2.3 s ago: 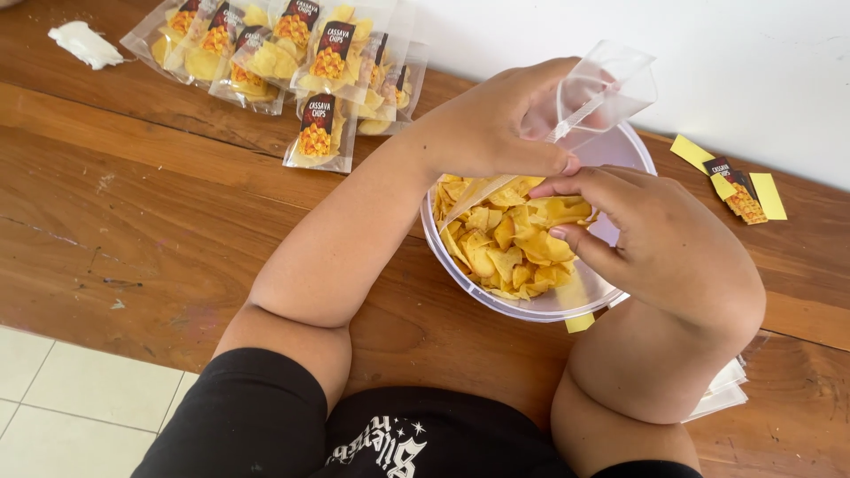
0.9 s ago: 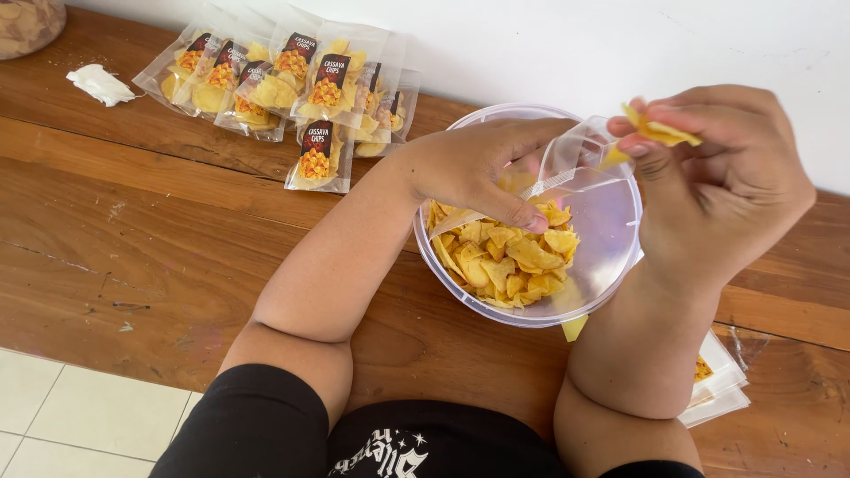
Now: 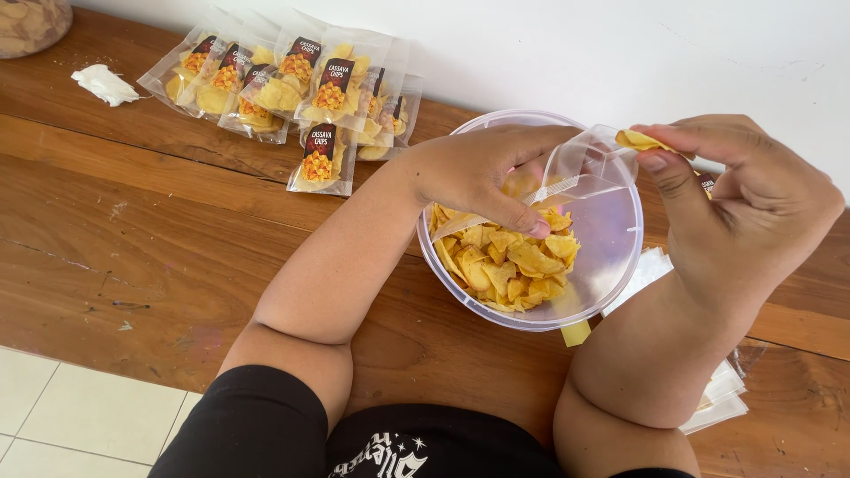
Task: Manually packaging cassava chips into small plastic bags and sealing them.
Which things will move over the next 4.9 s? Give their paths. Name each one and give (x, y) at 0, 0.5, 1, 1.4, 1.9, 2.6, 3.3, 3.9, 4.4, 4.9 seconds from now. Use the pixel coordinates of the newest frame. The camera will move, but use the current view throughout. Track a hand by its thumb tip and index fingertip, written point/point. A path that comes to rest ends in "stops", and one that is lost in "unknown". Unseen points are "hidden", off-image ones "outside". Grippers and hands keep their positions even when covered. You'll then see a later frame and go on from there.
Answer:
clear plastic zip bag: (551, 183) (556, 180) (556, 167) (675, 165) (653, 157) (644, 169) (642, 166) (638, 204) (627, 205) (635, 212)
handful of cassava chips: (643, 141) (666, 138) hidden hidden hidden hidden hidden hidden hidden hidden
left hand: (550, 231)/(609, 161) (551, 229)/(613, 158) (552, 200)/(614, 140) (565, 237)/(595, 194) (560, 207)/(545, 178) (553, 223)/(544, 181) (561, 243)/(554, 182) (566, 243)/(537, 212) (570, 239)/(515, 204) (565, 257)/(532, 212)
right hand: (641, 130)/(663, 126) (654, 118)/(673, 120) (606, 162)/(630, 162) (779, 154)/(769, 150) (701, 202)/(720, 174) (678, 213)/(686, 177) (666, 209)/(682, 159) (636, 288)/(610, 212) (585, 288)/(579, 186) (606, 278)/(588, 225)

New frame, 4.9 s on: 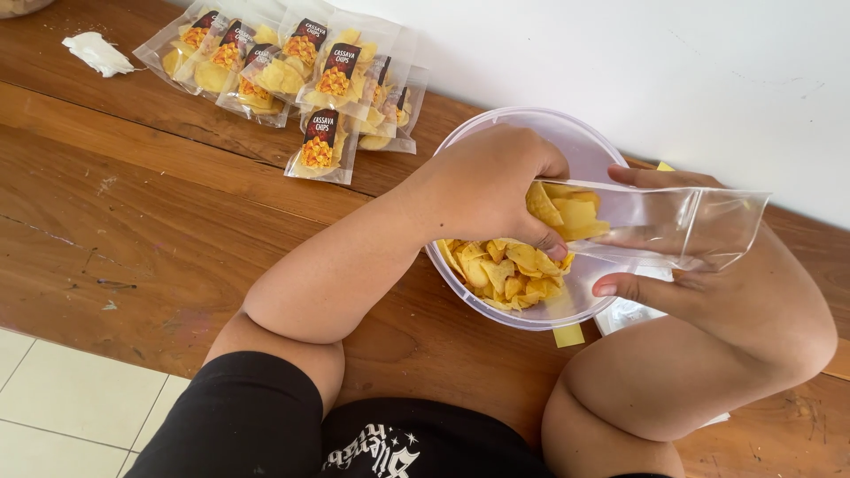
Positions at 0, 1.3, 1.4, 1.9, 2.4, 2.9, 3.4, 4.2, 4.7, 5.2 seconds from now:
clear plastic zip bag: (640, 222) (569, 100) (573, 106) (546, 126) (548, 122) (546, 131) (550, 133) (538, 108) (533, 139) (578, 224)
handful of cassava chips: hidden hidden hidden hidden hidden hidden hidden (560, 224) (623, 246) (699, 217)
left hand: (567, 263)/(536, 216) (583, 111)/(573, 96) (590, 142)/(591, 99) (589, 186)/(597, 92) (585, 177)/(580, 103) (580, 184)/(566, 105) (574, 192)/(564, 114) (575, 154)/(604, 93) (558, 204)/(616, 100) (566, 289)/(620, 195)
right hand: (607, 286)/(593, 232) (543, 236)/(587, 166) (518, 229)/(572, 181) (514, 304)/(504, 231) (554, 293)/(543, 203) (524, 291)/(505, 252) (522, 289)/(500, 270) (549, 244)/(537, 236) (601, 260)/(597, 207) (709, 233)/(749, 197)

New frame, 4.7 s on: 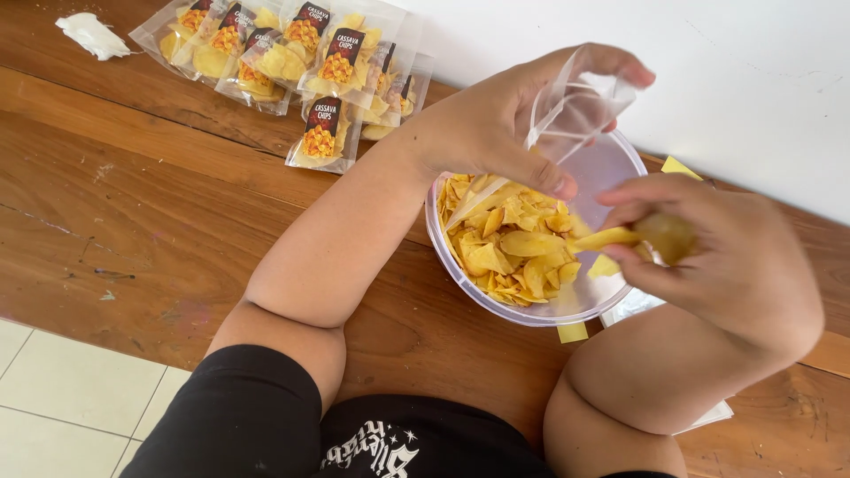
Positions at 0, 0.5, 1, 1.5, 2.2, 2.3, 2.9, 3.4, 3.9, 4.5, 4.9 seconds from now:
clear plastic zip bag: (551, 126) (594, 216) (602, 198) (602, 205) (590, 202) (590, 201) (556, 121) (573, 104) (595, 113) (601, 103) (576, 126)
handful of cassava chips: (637, 239) (718, 211) (724, 205) (760, 188) (706, 183) (715, 180) hidden hidden hidden hidden hidden
handful of cassava chips: hidden hidden hidden hidden hidden hidden hidden hidden hidden (522, 251) (691, 202)
left hand: (576, 194)/(641, 85) (580, 282)/(640, 186) (585, 281)/(634, 183) (585, 288)/(639, 188) (581, 270)/(661, 181) (583, 268)/(660, 177) (612, 166)/(622, 82) (622, 153)/(609, 37) (620, 179)/(612, 69) (622, 171)/(621, 63) (613, 215)/(617, 83)
right hand: (614, 253)/(611, 199) (728, 227)/(771, 190) (723, 219)/(768, 177) (761, 191)/(822, 154) (700, 180)/(750, 170) (710, 179)/(748, 169) (681, 189)/(656, 156) (514, 291)/(494, 228) (491, 264)/(483, 232) (521, 265)/(513, 259) (676, 199)/(684, 193)

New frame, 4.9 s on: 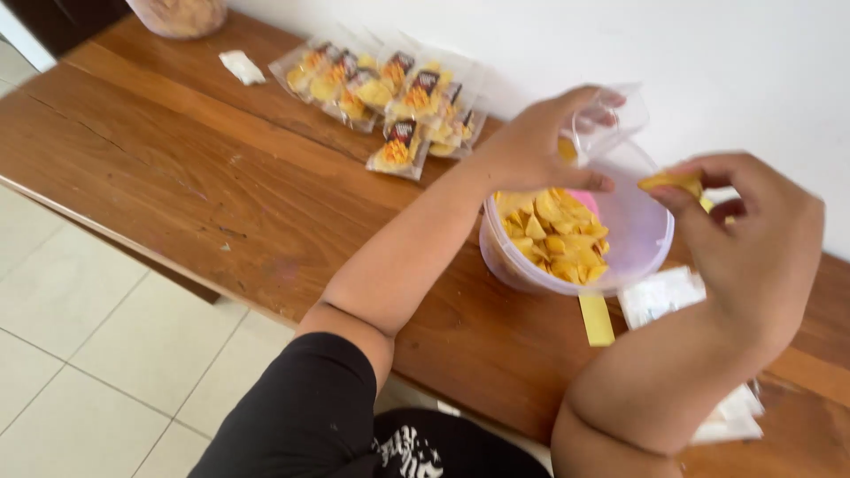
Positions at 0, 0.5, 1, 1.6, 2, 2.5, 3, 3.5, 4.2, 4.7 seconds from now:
clear plastic zip bag: (591, 133) (597, 177) (595, 175) (596, 179) (593, 182) (603, 188) (613, 201) (609, 208) (605, 218) (609, 228)
handful of cassava chips: (672, 183) (686, 158) (685, 158) (687, 154) (644, 174) (648, 157) (624, 200) hidden hidden hidden
left hand: (616, 194)/(623, 107) (599, 227)/(640, 161) (594, 229)/(639, 164) (590, 233)/(638, 171) (574, 211)/(631, 166) (603, 238)/(637, 151) (592, 239)/(640, 183) (590, 239)/(631, 201) (592, 242)/(634, 208) (590, 249)/(634, 223)
right hand: (661, 182)/(666, 176) (679, 152)/(713, 157) (661, 153)/(702, 159) (683, 162)/(708, 153) (653, 167)/(655, 164) (658, 160)/(682, 149) (649, 185)/(650, 190) (624, 194)/(620, 196) (602, 217)/(639, 177) (606, 215)/(644, 175)

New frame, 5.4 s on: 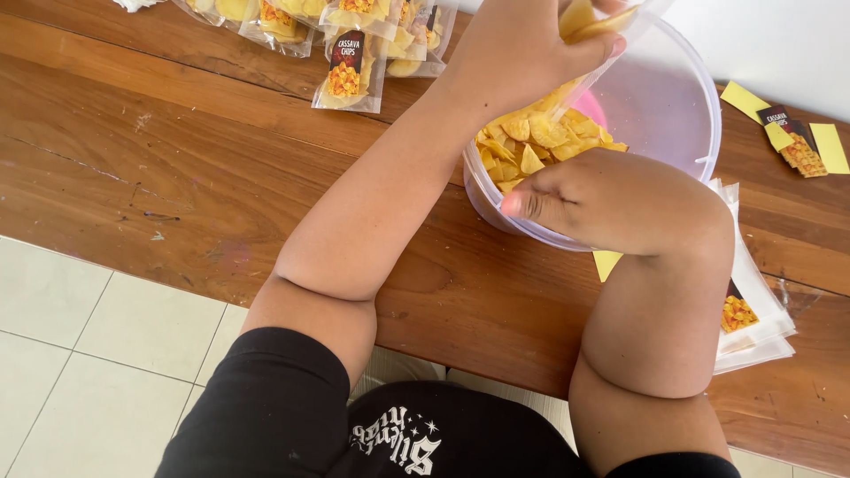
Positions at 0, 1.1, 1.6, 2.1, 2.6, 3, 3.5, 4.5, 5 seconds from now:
clear plastic zip bag: (591, 46) (604, 27) (597, 37) (597, 42) (614, 63) (620, 69) (642, 112) (638, 111) (637, 102)
handful of cassava chips: hidden hidden hidden (601, 205) (656, 133) (679, 134) (741, 76) (721, 75) (692, 73)
left hand: (613, 48)/(602, 25) (618, 45)/outside (619, 48)/(610, 18) (616, 50)/(607, 20) (651, 102)/outside (637, 119)/(633, 53) (630, 178)/(654, 104) (631, 169)/(648, 103) (640, 160)/(654, 78)
right hand: (504, 199)/(557, 237) (547, 235)/(539, 198) (537, 255)/(535, 218) (592, 238)/(561, 219) (647, 151)/(635, 115) (670, 146)/(676, 113) (709, 97)/(792, 44) (701, 54)/(724, 49) (710, 47)/(731, 38)

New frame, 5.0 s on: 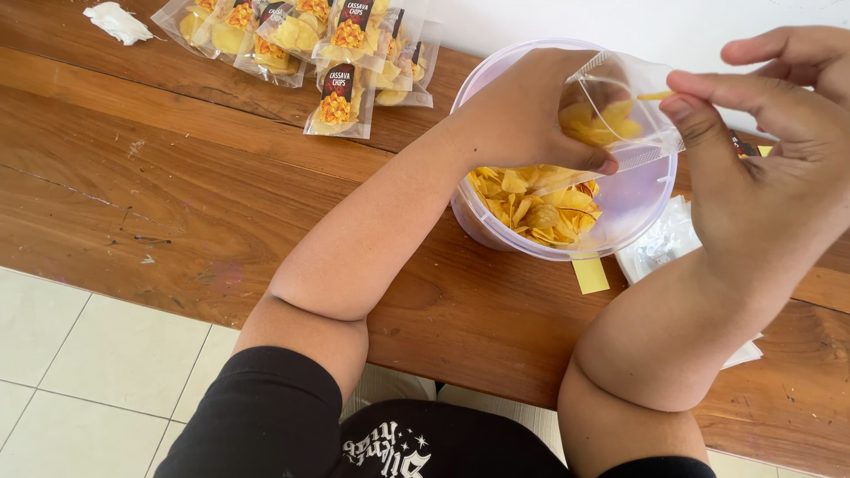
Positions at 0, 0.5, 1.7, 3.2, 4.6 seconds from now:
clear plastic zip bag: (608, 122) (578, 87) (617, 125) (614, 128) (603, 90)
handful of cassava chips: (653, 97) (737, 89) hidden hidden hidden
left hand: (614, 173)/(622, 102) (613, 94)/(611, 41) (618, 182)/(666, 45) (659, 133)/(638, 87) outside/(594, 5)
right hand: (666, 75)/(683, 68) (777, 76)/(768, 77) (709, 141)/(657, 89) (653, 111)/(755, 45) (684, 113)/(629, 42)

